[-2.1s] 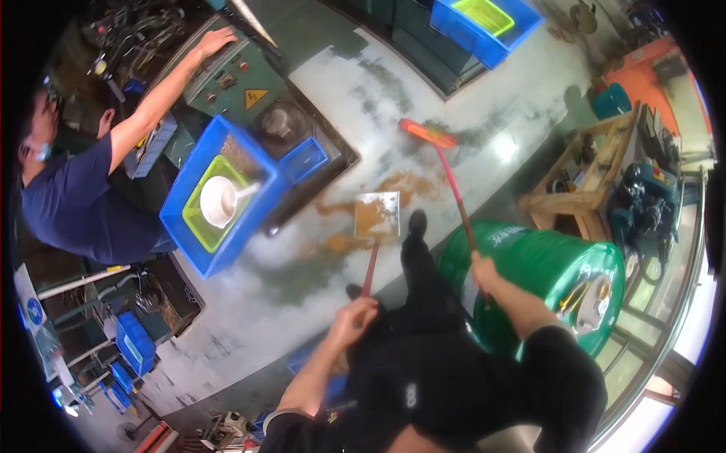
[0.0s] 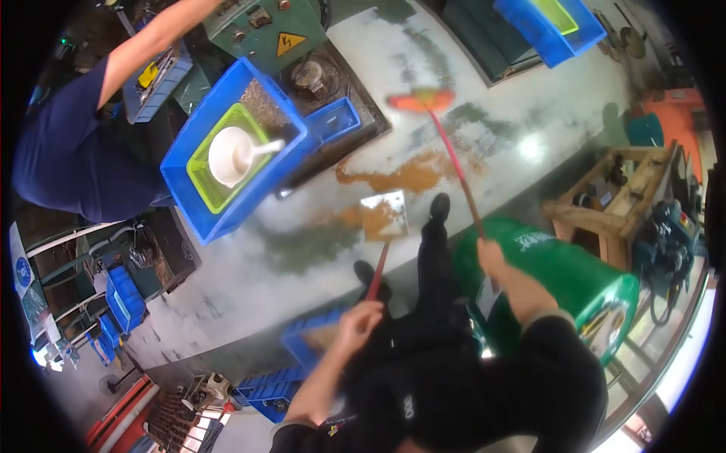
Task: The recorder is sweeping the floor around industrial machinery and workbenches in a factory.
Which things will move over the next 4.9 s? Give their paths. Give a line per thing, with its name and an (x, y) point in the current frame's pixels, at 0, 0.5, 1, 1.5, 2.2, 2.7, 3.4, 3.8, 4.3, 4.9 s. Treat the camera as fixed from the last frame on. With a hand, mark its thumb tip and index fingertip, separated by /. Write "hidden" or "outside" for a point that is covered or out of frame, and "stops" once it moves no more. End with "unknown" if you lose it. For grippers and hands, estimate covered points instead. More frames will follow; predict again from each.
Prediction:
orange broom with red handle: (447, 147) (462, 136) (474, 198) (517, 208) (426, 271) (451, 218) (434, 225) (367, 236) (360, 265) (376, 282)
long-handled metal dustpan: (385, 220) (378, 231) (398, 234) (383, 261) (357, 274) (347, 277) (319, 287) (275, 282) (269, 280) (291, 284)
left hand: (380, 316)/(379, 312) (371, 319)/(370, 314) (370, 319)/(370, 315) (344, 331)/(347, 326) (323, 334)/(325, 330) (324, 344)/(326, 339) (299, 340)/(301, 336) (264, 325)/(265, 322) (249, 318)/(252, 315) (259, 319)/(261, 316)
right hand: (478, 239)/(482, 251) (491, 231)/(492, 244) (471, 292)/(465, 306) (487, 272)/(477, 281) (422, 346)/(414, 360) (447, 287)/(442, 307) (425, 295)/(421, 310) (358, 311)/(361, 314) (367, 359)/(376, 362) (363, 371)/(366, 372)

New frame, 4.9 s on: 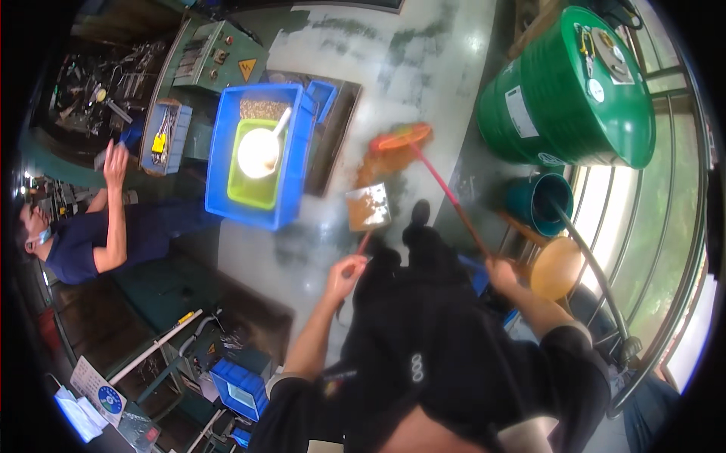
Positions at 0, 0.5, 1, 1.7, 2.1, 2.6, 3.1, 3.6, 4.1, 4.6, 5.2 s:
orange broom with red handle: (436, 174) (447, 176) (459, 152) (471, 124) (483, 61) (482, 29) outside outside outside outside outside
long-handled metal dustpan: (369, 211) (376, 200) (379, 204) (406, 156) (437, 73) (433, 12) outside outside outside outside outside
left hand: (363, 266)/(363, 263) (356, 257)/(358, 254) (356, 264)/(357, 261) (376, 228)/(379, 224) (413, 146)/(414, 144) (418, 46)/(420, 47) outside outside outside outside outside
right hand: (488, 259)/(493, 264) (469, 262)/(471, 270) (461, 227)/(460, 237) (479, 242)/(478, 252) (504, 165)/(502, 178) (493, 87)/(494, 105) (494, 40)/(496, 55) outside (510, 9)/(512, 23) (494, 9)/(497, 20) outside

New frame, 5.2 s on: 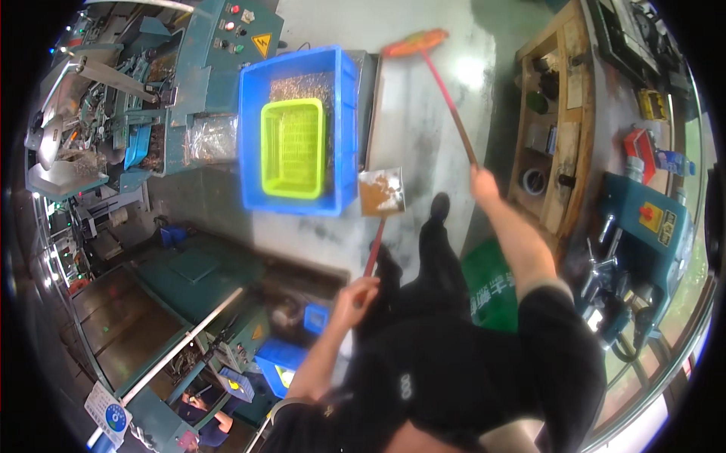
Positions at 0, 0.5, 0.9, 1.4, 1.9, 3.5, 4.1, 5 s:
orange broom with red handle: (440, 84) (423, 141) (429, 178) (424, 210) (405, 216) (391, 283) (365, 327) (390, 317)
long-handled metal dustpan: (381, 196) (378, 218) (363, 235) (336, 257) (326, 291) (344, 395) (352, 397) (360, 394)
left hand: (376, 290)/(377, 285) (380, 303)/(380, 297) (372, 303)/(372, 297) (339, 316)/(339, 313) (344, 340)/(345, 335) (378, 414)/(377, 413) stops
right hand: (473, 167)/(475, 180) (469, 228)/(477, 234) (519, 253)/(527, 259) (447, 294)/(454, 304) (435, 272)/(438, 287) (431, 298)/(436, 314) (426, 350)/(431, 364) (428, 334)/(434, 346)

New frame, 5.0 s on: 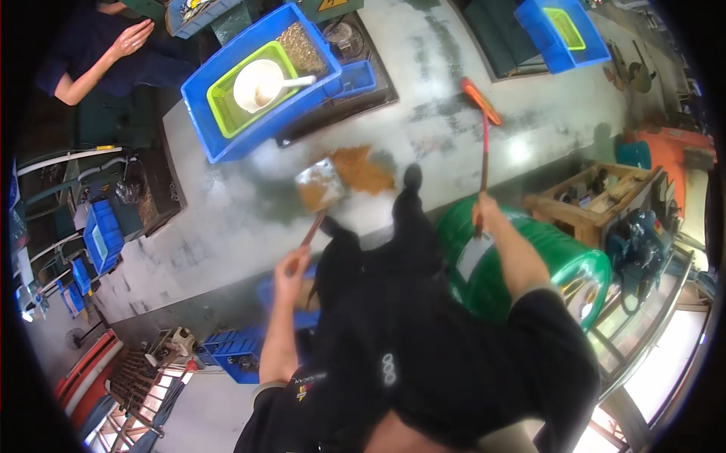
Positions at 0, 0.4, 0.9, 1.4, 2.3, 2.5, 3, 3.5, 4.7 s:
orange broom with red handle: (485, 138) (416, 184) (438, 185) (413, 177) (316, 209) (318, 208) (314, 209) (277, 208) (367, 225)
long-handled metal dustpan: (320, 188) (296, 205) (289, 213) (275, 200) (262, 217) (264, 218) (260, 237) (260, 248) (287, 224)
left hand: (307, 258)/(307, 253) (285, 266)/(287, 261) (280, 270)/(281, 265) (253, 255)/(254, 254) (238, 261)/(241, 258) (245, 268)/(248, 264) (252, 290)/(254, 286) (256, 300)/(257, 298) (276, 264)/(276, 260)
right hand: (480, 193)/(474, 210) (440, 262)/(435, 279) (429, 243)/(421, 258) (400, 247)/(390, 262) (334, 291)/(336, 307) (347, 288)/(354, 302) (372, 292)/(384, 302) (347, 233)/(365, 236) (401, 315)/(407, 322)

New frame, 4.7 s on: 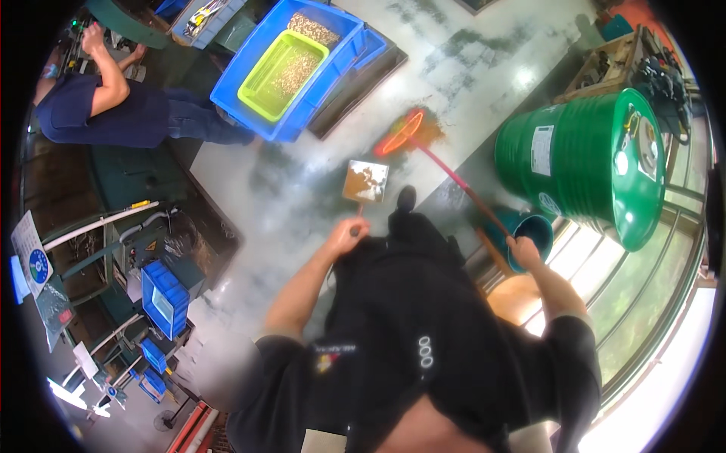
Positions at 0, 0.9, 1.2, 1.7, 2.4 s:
orange broom with red handle: (440, 163) (411, 177) (442, 160) (406, 190) (416, 191)
long-handled metal dustpan: (365, 183) (350, 176) (359, 177) (363, 181) (355, 179)
left hand: (367, 229)/(365, 227) (354, 222)/(353, 222) (367, 223)/(366, 222) (363, 227)/(364, 223) (349, 229)/(350, 226)
right hand: (508, 237)/(515, 246) (426, 280)/(426, 296) (430, 241)/(421, 261) (392, 281)/(385, 301) (440, 286)/(445, 298)

